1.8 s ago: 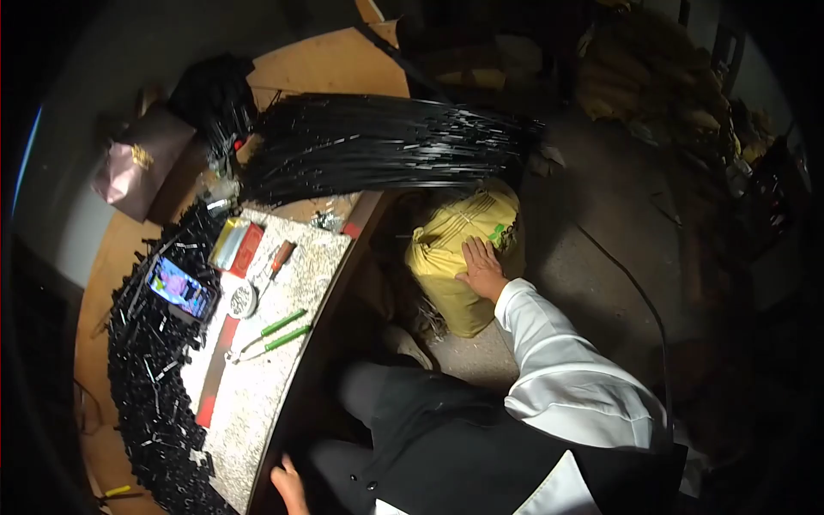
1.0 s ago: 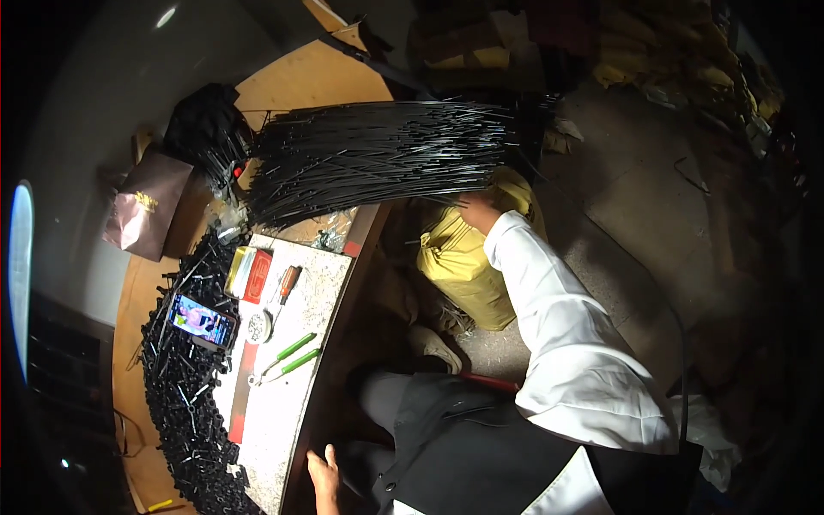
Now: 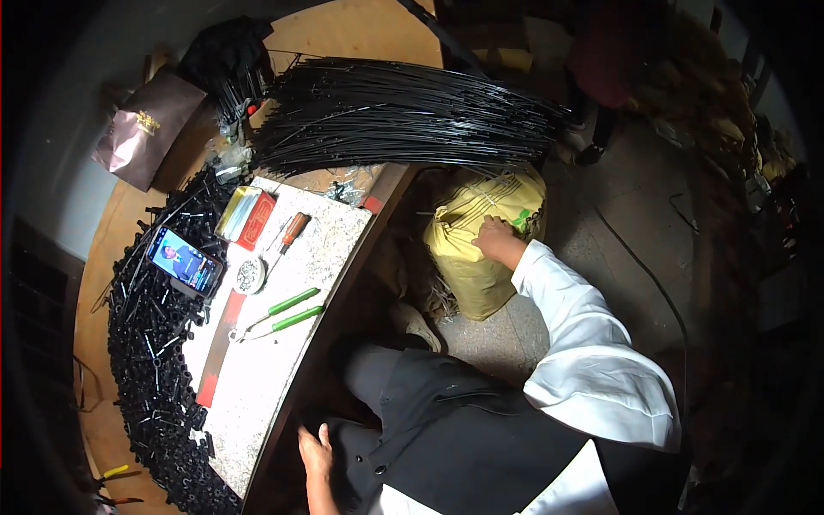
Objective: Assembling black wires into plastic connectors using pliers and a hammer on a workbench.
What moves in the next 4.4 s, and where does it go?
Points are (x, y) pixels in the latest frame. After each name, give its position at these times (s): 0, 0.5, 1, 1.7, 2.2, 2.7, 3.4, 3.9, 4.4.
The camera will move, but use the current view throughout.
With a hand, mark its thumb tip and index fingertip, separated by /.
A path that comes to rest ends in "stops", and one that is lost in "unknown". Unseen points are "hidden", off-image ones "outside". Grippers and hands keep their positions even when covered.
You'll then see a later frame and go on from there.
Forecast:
yellow woven sack: (482, 241) (490, 240) (489, 241) (517, 261) (500, 281) (401, 332) (401, 332) hidden hidden
left hand: (323, 426)/(301, 418) (333, 429)/(308, 419) (334, 432)/(311, 423) (335, 431)/(313, 424) (339, 430)/(316, 426) (339, 430)/(321, 428) stops
right hand: (473, 241)/(481, 229) (440, 224)/(443, 217) (466, 228)/(466, 229) (523, 262)/(525, 264) (505, 273)/(506, 269) (371, 95)/(373, 94) (363, 89)/(370, 81) (356, 70)/(364, 70) (361, 61)/(373, 59)

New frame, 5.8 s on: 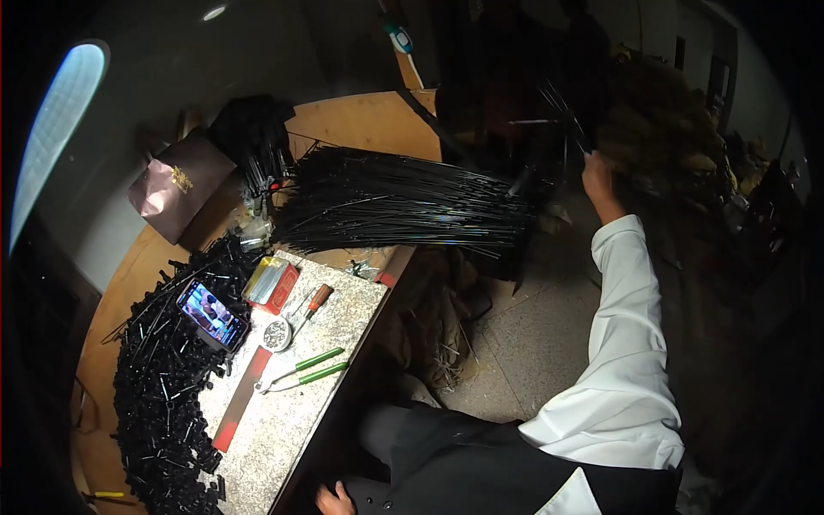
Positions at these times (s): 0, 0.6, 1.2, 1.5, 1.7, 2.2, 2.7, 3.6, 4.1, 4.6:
bunch of black umbrella ribs: (577, 135) (575, 138) hidden hidden hidden hidden (293, 438) (481, 197) (235, 419) (183, 450)
left hand: (341, 481)/(326, 482) (340, 482)/(326, 483) (339, 484)/(323, 483) (339, 485)/(321, 483) (338, 486)/(320, 485) (345, 485)/(324, 474) (234, 505)/(198, 474) (307, 480)/(249, 450) (301, 420)/(218, 420) (179, 432)/(162, 426)
right hand: (582, 150)/(584, 152) (578, 146)/(579, 149) (567, 114)/(568, 117) (564, 99)/(568, 98) (531, 74)/(538, 73) (358, 262)/(360, 254) (326, 428)/(328, 419) (494, 226)/(500, 229) (315, 377)/(302, 375) (294, 437)/(262, 424)

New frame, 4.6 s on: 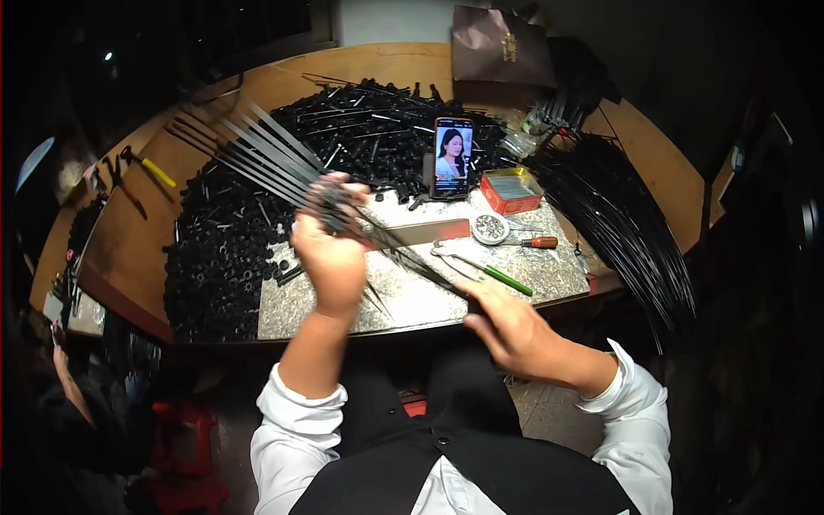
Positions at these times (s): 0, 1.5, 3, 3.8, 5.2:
bunch of black umbrella ribs: (348, 221) (403, 299) stops
left hand: (364, 205)/(351, 182) (415, 345)/(420, 300) (414, 346)/(421, 298) (418, 346)/(412, 297) (420, 341)/(413, 288)
right hand: (472, 321)/(464, 284) (429, 357)/(423, 345) (426, 347)/(420, 332) (490, 298)/(490, 268) (523, 186)/(519, 182)

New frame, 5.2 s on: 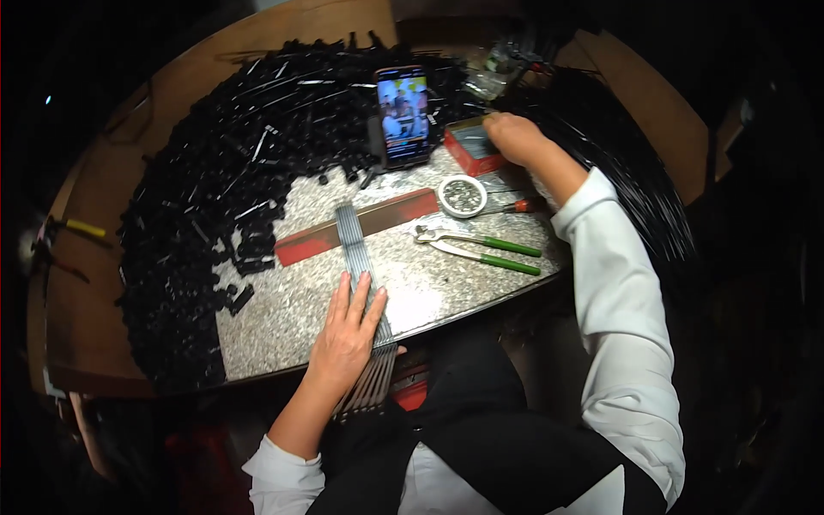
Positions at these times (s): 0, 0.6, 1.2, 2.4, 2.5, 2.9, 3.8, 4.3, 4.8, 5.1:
left hand: (399, 349)/(379, 291) (368, 333)/(381, 289) stops
right hand: (497, 135)/(491, 130) (394, 197)/(372, 190) (393, 198)/(362, 191) (387, 192)/(383, 189) (383, 192)/(379, 190) (366, 196)/(363, 192) (504, 135)/(501, 133) (399, 189)/(390, 186) (392, 193)/(374, 185) (392, 193)/(374, 185)

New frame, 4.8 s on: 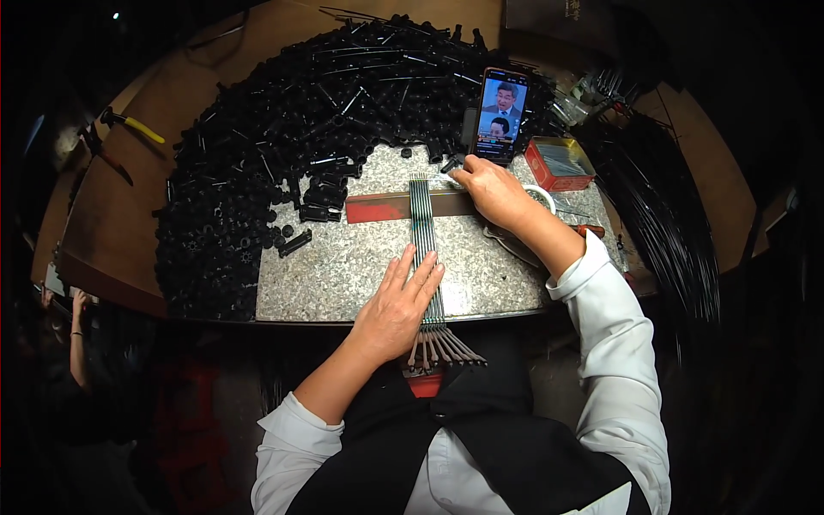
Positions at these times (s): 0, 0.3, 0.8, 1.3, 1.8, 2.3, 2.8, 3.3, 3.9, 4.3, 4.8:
bunch of black umbrella ribs: (426, 272) (426, 272) (426, 271) (425, 272) (425, 273) (425, 275) (425, 276) (420, 285) (417, 290) (430, 306) (442, 328)
right hand: (472, 184)/(456, 172) (472, 184)/(456, 172) (465, 184)/(459, 180) (458, 181)/(451, 176) (452, 178)/(441, 168) (453, 180)/(439, 167) (465, 178)/(435, 157) (559, 167)/(557, 165) (551, 156)/(557, 152) (541, 254)/(535, 241) (549, 309)/(533, 295)

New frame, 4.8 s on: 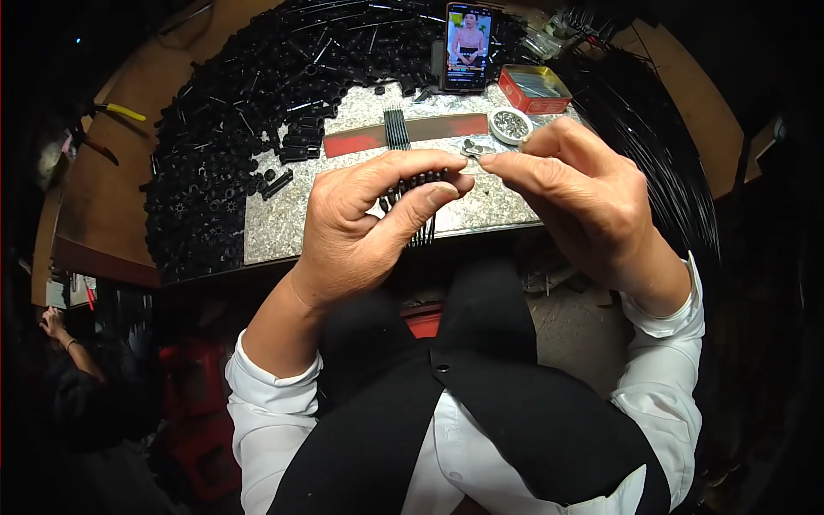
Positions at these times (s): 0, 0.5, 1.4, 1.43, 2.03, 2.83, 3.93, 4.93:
bunch of black umbrella ribs: (409, 206) (409, 210) (401, 204) (399, 206) (424, 131) (411, 220) (413, 134) (406, 169)
short thin silver wire: (472, 157) (459, 172) (475, 184) (473, 185) hidden hidden hidden hidden
left hand: (454, 197)/(462, 165) (443, 198)/(445, 174) (471, 238)/(461, 194) (470, 240)/(459, 195) (404, 275)/(408, 221) (412, 262)/(415, 207) (409, 264)/(401, 219) (406, 237)/(405, 175)
right hand: (521, 184)/(496, 158) (510, 179)/(478, 153) (508, 193)/(483, 171) (503, 196)/(477, 171) (414, 244)/(415, 234) (430, 240)/(436, 223) (448, 250)/(452, 223) outside

